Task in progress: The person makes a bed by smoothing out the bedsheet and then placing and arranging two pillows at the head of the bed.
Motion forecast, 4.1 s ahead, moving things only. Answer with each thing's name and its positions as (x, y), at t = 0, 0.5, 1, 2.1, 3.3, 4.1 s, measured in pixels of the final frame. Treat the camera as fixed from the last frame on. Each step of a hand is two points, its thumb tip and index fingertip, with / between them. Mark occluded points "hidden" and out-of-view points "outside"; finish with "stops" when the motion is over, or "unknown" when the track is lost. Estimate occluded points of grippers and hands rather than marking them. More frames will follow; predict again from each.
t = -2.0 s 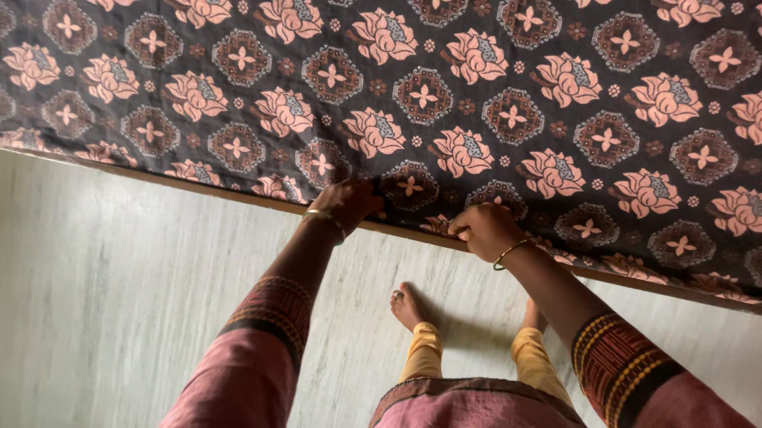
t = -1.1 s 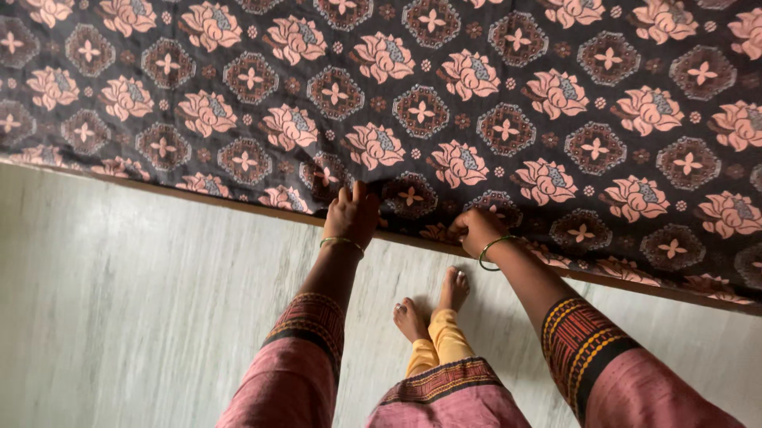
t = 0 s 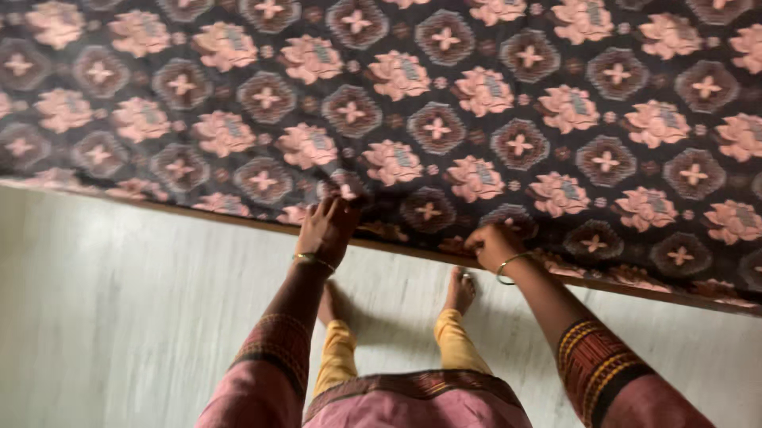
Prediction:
dark lotus-print bedsheet: (399, 119) (393, 133) (375, 143) (378, 140) (398, 146) (421, 136)
left hand: (351, 224)/(357, 217) (342, 228)/(348, 209) (356, 225)/(362, 214) (339, 232)/(353, 223) (311, 222)/(321, 204) (305, 237)/(303, 244)
right hand: (476, 252)/(467, 248) (407, 240)/(411, 228) (408, 238)/(411, 233) (426, 247)/(420, 247) (443, 214)/(441, 207) (449, 223)/(449, 214)

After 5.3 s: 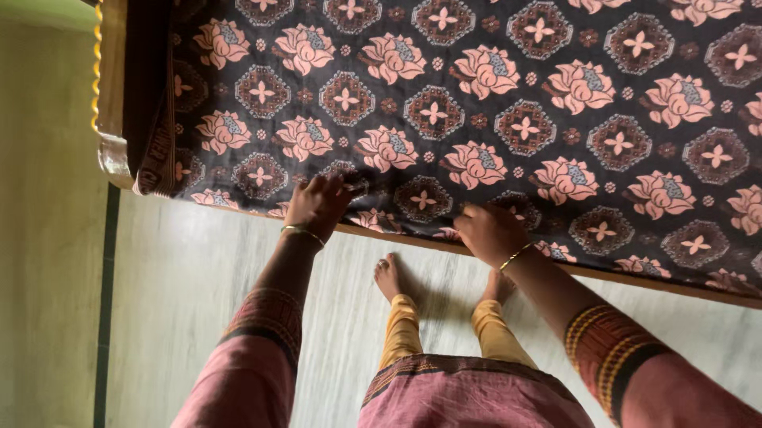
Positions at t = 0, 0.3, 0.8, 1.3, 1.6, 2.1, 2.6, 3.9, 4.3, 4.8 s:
dark lotus-print bedsheet: (470, 125) (463, 128) (463, 134) (426, 136) (421, 137) (420, 139) (408, 143) (428, 140) (448, 141) (432, 142)
left hand: (345, 202)/(356, 191) (341, 200)/(344, 193) (333, 209)/(345, 201) (232, 212)/(260, 186) (229, 202)/(235, 188) (214, 200)/(216, 202) (214, 199)/(213, 193) (202, 190)/(199, 175) (176, 175)/(168, 167) (338, 174)/(332, 124)
right hand: (461, 232)/(466, 228) (470, 239)/(468, 237) (480, 238)/(479, 239) (365, 236)/(368, 220) (362, 226)/(368, 223) (361, 227)/(365, 226) (362, 226)/(363, 221) (364, 244)/(346, 237) (360, 256)/(340, 240) (462, 189)/(475, 150)

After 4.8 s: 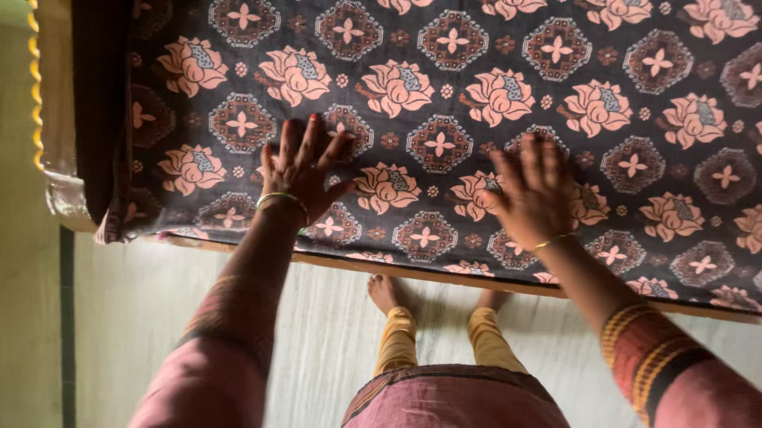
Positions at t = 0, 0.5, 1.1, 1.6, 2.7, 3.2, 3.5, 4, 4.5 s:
dark lotus-print bedsheet: (446, 143) (460, 130) (530, 29) stops
left hand: (349, 186)/(338, 131) (351, 188)/(329, 124) (482, 239)/(473, 180) (446, 235)/(430, 165) (497, 241)/(517, 164) (486, 230)/(508, 153) (481, 226)/(506, 155) (460, 229)/(478, 168) (447, 192)/(452, 168)
right hand: (486, 193)/(498, 150) (620, 225)/(653, 179) (625, 239)/(651, 191) (691, 258)/(731, 217) (683, 227)/(734, 178) (678, 223)/(729, 174) (683, 222)/(732, 177) (678, 227)/(723, 185) (669, 225)/(705, 189)

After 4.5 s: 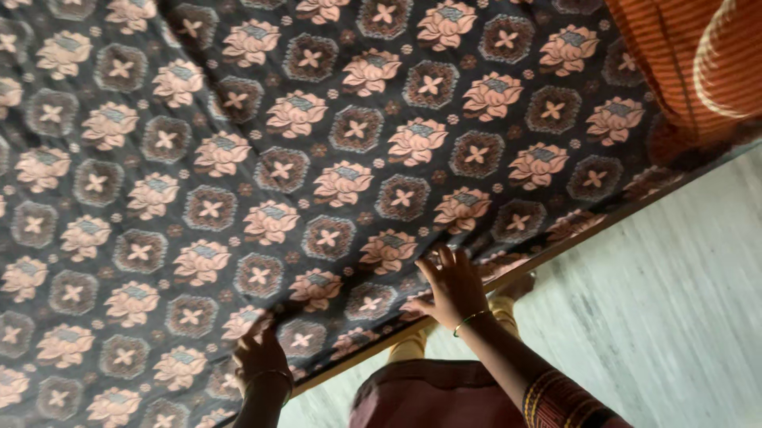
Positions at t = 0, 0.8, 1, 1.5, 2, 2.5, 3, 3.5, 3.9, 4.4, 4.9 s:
orange striped sunflower pillow: (697, 65) (697, 65) (697, 65) (664, 17) outside outside (578, 43) (568, 55) (597, 36) (600, 39) (603, 44)
left hand: (275, 347)/(267, 327) (436, 272)/(426, 255) (488, 244)/(477, 226) (541, 168)/(524, 151) (598, 137)/(544, 120) (580, 195)/(527, 178) (509, 238)/(490, 223) (530, 237)/(530, 224) (509, 233)/(511, 221) (508, 247)/(498, 247) (482, 136)/(464, 143)
right hand: (417, 301)/(421, 260) (569, 176)/(573, 163) (640, 132)/(643, 119) (664, 77)/(715, 7) (634, 110)/(674, 41) (670, 122)/(698, 59) (664, 171)/(683, 112) (726, 166)/(724, 169) (747, 148)/(739, 155) outside outside/(715, 27)

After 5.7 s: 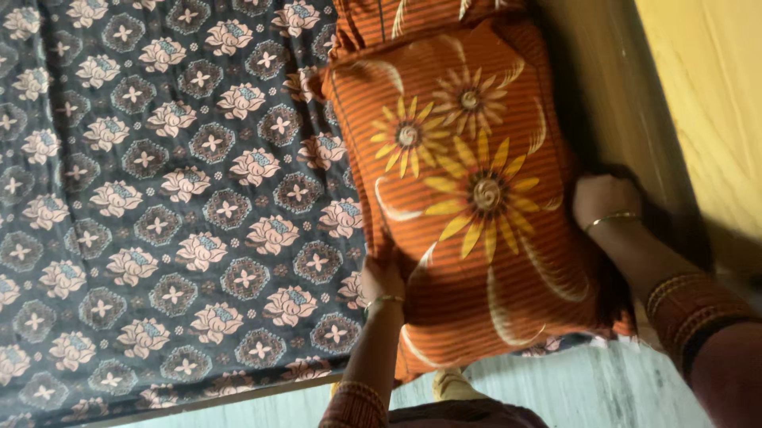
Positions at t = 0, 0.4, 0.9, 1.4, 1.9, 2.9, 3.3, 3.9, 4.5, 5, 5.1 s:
orange striped sunflower pillow: (467, 196) (462, 206) (465, 196) (459, 188) (460, 174) (467, 157) (456, 156) (472, 171) stops
orange striped sunflower pillow: (411, 18) (411, 18) (411, 18) (411, 18) (411, 18) (411, 18) (411, 18) outside outside outside outside
left hand: (394, 251)/(381, 257) (373, 241)/(364, 249) (408, 177)/(347, 161) (396, 169)/(392, 115) (403, 162)/(412, 123) (355, 62)/(333, 55) (371, 85)/(351, 61) (363, 59)/(336, 56) (367, 38)/(360, 25) (364, 17)/(374, 13) (366, 18)/(376, 27)
right hand: (590, 185)/(591, 194) (570, 182)/(583, 165) (466, 174)/(494, 100) (467, 178)/(491, 112) (467, 177)/(485, 112) (488, 29)/outside (510, 57)/(502, 52) (512, 68)/(519, 60) (512, 24)/(512, 28) outside outside

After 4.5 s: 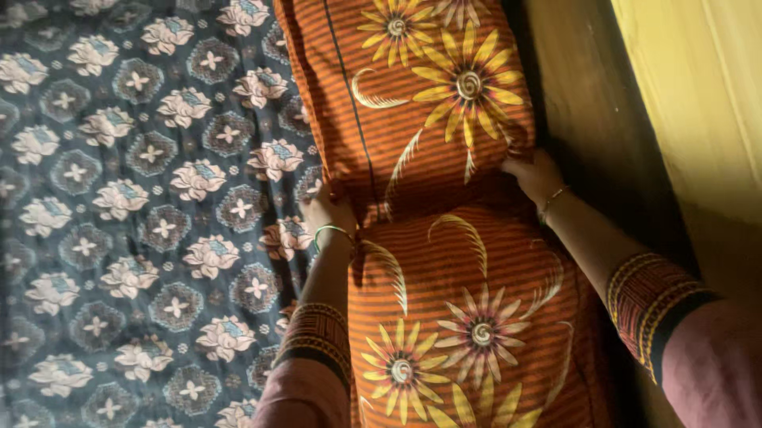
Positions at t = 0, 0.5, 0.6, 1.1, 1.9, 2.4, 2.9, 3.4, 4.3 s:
orange striped sunflower pillow: (417, 89) (424, 94) (439, 96) (409, 108) (397, 98) (402, 92) (419, 109) stops
left hand: (345, 195)/(335, 181) (339, 187)/(349, 182) (342, 183)/(353, 189) (320, 210)/(327, 224) (415, 215)/(390, 146) (417, 201)/(387, 158) (472, 361)/(414, 281) (485, 377)/(441, 277) (477, 357)/(423, 264)
right hand: (503, 161)/(503, 159) (571, 119)/(558, 136) (595, 115)/(579, 136) (507, 166)/(520, 179) (429, 193)/(432, 128) (432, 189)/(445, 131) (462, 272)/(469, 213) (464, 277)/(464, 236) (455, 285)/(466, 232)

